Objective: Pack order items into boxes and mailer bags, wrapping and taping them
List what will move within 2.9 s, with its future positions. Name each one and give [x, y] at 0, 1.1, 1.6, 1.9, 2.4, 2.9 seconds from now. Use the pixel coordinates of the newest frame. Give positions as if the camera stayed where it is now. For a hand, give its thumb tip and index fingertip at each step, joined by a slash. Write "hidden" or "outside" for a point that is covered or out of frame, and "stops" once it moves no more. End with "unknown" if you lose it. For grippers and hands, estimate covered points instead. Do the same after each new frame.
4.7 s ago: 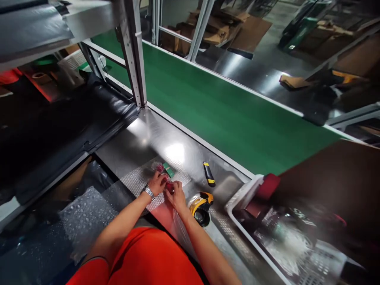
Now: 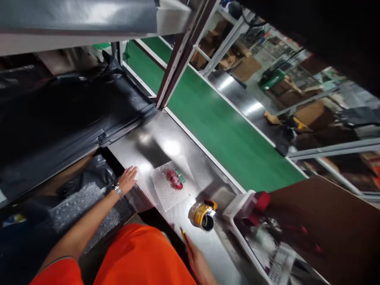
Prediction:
bubble wrap sheet: [172, 183] [170, 186] [168, 184] [169, 184] [173, 175] [170, 179]
yellow and black utility knife: [185, 238] [203, 186] stops
left hand: [135, 180]/[138, 173] [174, 188]/[171, 173] unknown
right hand: [184, 248]/[179, 231] [187, 179]/[186, 180] [180, 185]/[176, 186] [180, 185]/[175, 181] [182, 183]/[177, 175] [183, 178]/[182, 174]

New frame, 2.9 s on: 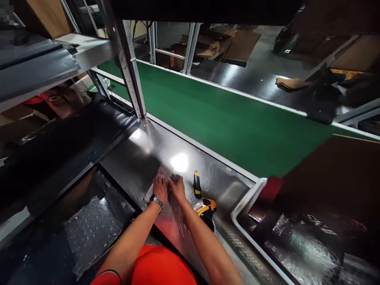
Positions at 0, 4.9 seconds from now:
left hand: [163, 185]/[165, 177] [160, 173]/[167, 168]

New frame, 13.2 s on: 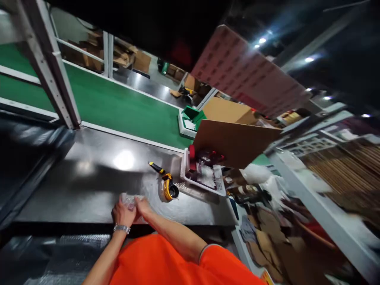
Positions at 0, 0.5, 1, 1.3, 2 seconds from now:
small red and green product pack: [129, 203] [148, 213] [206, 207] [221, 178] hidden
bubble wrap sheet: [129, 202] [148, 212] [206, 206] [222, 178] hidden
left hand: [133, 205]/[122, 198] [148, 202]/[143, 209] [208, 198]/[198, 197] [211, 194]/[196, 187] [207, 195]/[202, 190]

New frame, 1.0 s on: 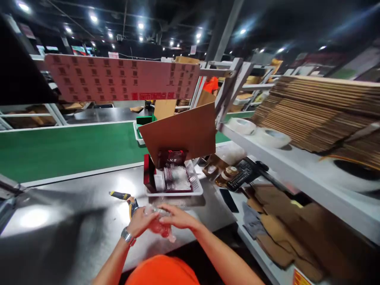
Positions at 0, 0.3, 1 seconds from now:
small red and green product pack: [159, 224] [187, 176] hidden
bubble wrap sheet: [159, 223] [187, 175] hidden
left hand: [158, 212]/[154, 214] [164, 205]/[156, 201] [168, 205]/[166, 200]
right hand: [159, 223]/[153, 211] [188, 175]/[188, 171] unknown

